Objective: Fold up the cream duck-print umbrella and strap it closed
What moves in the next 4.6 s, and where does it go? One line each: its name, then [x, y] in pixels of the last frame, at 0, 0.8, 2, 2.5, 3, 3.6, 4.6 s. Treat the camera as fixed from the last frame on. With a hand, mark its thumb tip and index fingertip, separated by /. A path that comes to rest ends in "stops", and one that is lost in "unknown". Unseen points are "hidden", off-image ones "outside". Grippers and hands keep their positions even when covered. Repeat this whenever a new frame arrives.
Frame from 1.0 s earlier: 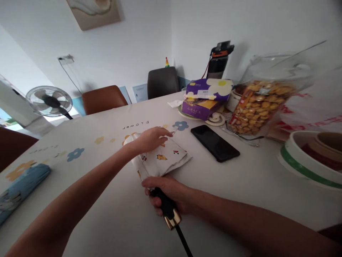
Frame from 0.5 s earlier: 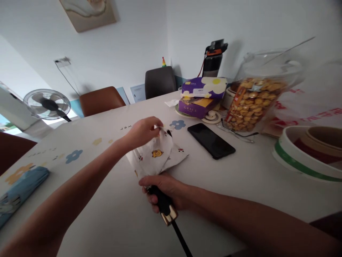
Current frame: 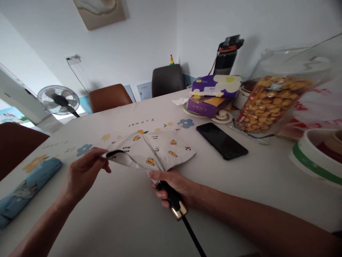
left hand: [104, 158]/[109, 156] [105, 167]/[102, 170] [120, 144]/[123, 145] [122, 147]/[120, 149] [154, 179]/[153, 173] [150, 174]/[152, 174] [147, 178]/[151, 180]
right hand: [148, 173]/[155, 181] [155, 161]/[149, 172] [156, 169]/[163, 173] [157, 158]/[163, 171] [162, 154]/[164, 174] [161, 154]/[164, 174] [158, 174]/[160, 173]

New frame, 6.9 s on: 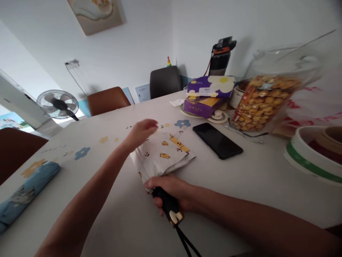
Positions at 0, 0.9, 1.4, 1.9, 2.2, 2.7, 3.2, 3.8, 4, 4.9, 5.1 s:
cream duck-print umbrella: [157, 160] [152, 159] [145, 158] [151, 155] [152, 155] [154, 154] [154, 154] [153, 155] [153, 155] [158, 149] [159, 146]
left hand: [155, 128]/[158, 124] [112, 138]/[114, 135] [95, 174]/[93, 181] [70, 175]/[78, 187] [127, 185]/[131, 180] [140, 174]/[142, 175] [136, 160]/[139, 163] [135, 177]/[136, 181] [135, 175]/[138, 174] [150, 130]/[152, 130] [149, 124]/[156, 125]
right hand: [147, 186]/[149, 190] [148, 186]/[147, 191] [145, 173]/[152, 179] [151, 160]/[156, 174] [151, 157]/[154, 172] [154, 155]/[153, 170] [155, 152]/[153, 171] [147, 169]/[153, 175] [149, 175]/[155, 177] [155, 172]/[162, 179] [154, 173]/[162, 177]

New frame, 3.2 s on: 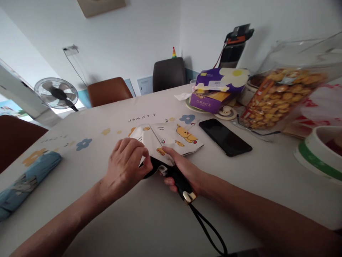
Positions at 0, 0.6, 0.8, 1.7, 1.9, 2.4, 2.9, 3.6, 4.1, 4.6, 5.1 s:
cream duck-print umbrella: [162, 148] [160, 149] [159, 149] [166, 143] [167, 140] [165, 139] [163, 149] [167, 143] [169, 142] [174, 146] [176, 148]
left hand: [143, 154]/[147, 157] [140, 170]/[143, 175] [141, 169]/[145, 168] [158, 123]/[159, 124] [157, 116]/[163, 118] [153, 118]/[159, 118] [132, 119]/[133, 121] [164, 134]/[164, 132] [161, 129]/[168, 131] [173, 127]/[180, 122] [183, 121]/[187, 125]
right hand: [162, 146]/[159, 166] [154, 163]/[159, 169] [155, 169]/[161, 172] [161, 166]/[170, 174] [161, 167]/[170, 172] [156, 165]/[152, 160] [157, 168]/[160, 174] [158, 162]/[162, 168] [160, 162]/[165, 166] [159, 164]/[162, 168] [159, 165]/[163, 167]

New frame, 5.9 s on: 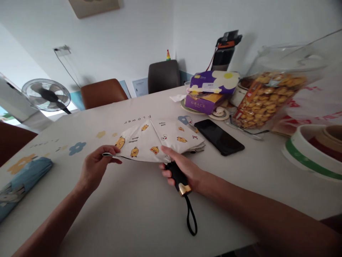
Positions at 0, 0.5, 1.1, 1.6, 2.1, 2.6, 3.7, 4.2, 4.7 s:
cream duck-print umbrella: [159, 144] [156, 144] [161, 144] [166, 142] [162, 141] [165, 140] [169, 149] [159, 149] [157, 150]
left hand: [113, 157]/[114, 155] [113, 166]/[121, 166] [138, 130]/[139, 129] [160, 125]/[163, 129] [152, 122]/[156, 122] [129, 112]/[128, 111] [168, 123]/[174, 120] [110, 155]/[115, 153] [105, 162]/[108, 166]
right hand: [162, 147]/[160, 158] [160, 162]/[167, 166] [160, 164]/[165, 169] [159, 165]/[166, 172] [155, 168]/[156, 174] [157, 170]/[163, 173] [152, 173]/[158, 177] [151, 170]/[156, 173] [156, 153]/[158, 168]

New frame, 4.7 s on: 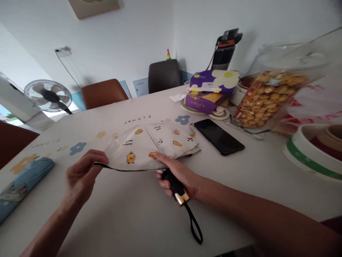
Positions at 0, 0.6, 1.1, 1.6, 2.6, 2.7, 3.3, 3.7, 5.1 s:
cream duck-print umbrella: [156, 150] [155, 150] [156, 150] [164, 145] [160, 145] [157, 149] [169, 140] [163, 142] [174, 143]
left hand: [104, 161]/[107, 165] [106, 172]/[113, 174] [138, 155]/[140, 153] [154, 134]/[151, 135] [140, 123]/[145, 124] [127, 122]/[132, 122] [158, 128]/[162, 131] [156, 132]/[156, 129] [185, 125]/[189, 122]
right hand: [155, 153]/[157, 168] [156, 168]/[162, 173] [156, 171]/[162, 175] [160, 164]/[165, 169] [153, 168]/[157, 175] [153, 173]/[157, 180] [159, 160]/[163, 167] [153, 159]/[152, 162] [157, 160]/[160, 162]

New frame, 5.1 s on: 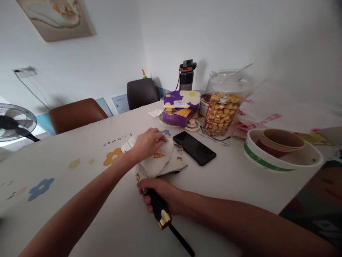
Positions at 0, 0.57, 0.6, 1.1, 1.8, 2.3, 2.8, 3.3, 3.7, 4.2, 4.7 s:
cream duck-print umbrella: [154, 163] [141, 163] [140, 163] [134, 167] [140, 164] [141, 165] [144, 163] [138, 160] [142, 168] [145, 163] [149, 170]
left hand: [162, 143]/[165, 141] [92, 182]/[97, 173] [93, 184]/[97, 175] [85, 197]/[89, 192] [94, 181]/[103, 180] [121, 153]/[120, 153] [137, 147]/[143, 147] [130, 147]/[134, 143] [114, 145]/[121, 144] [110, 146]/[108, 143] [159, 150]/[165, 146]
right hand: [138, 186]/[142, 188] [137, 180]/[140, 186] [137, 179]/[140, 187] [142, 167]/[145, 186] [144, 185]/[148, 188] [144, 189]/[147, 193] [143, 190]/[148, 195] [135, 190]/[132, 188] [135, 199]/[139, 205] [138, 188]/[142, 193] [134, 196]/[138, 201]

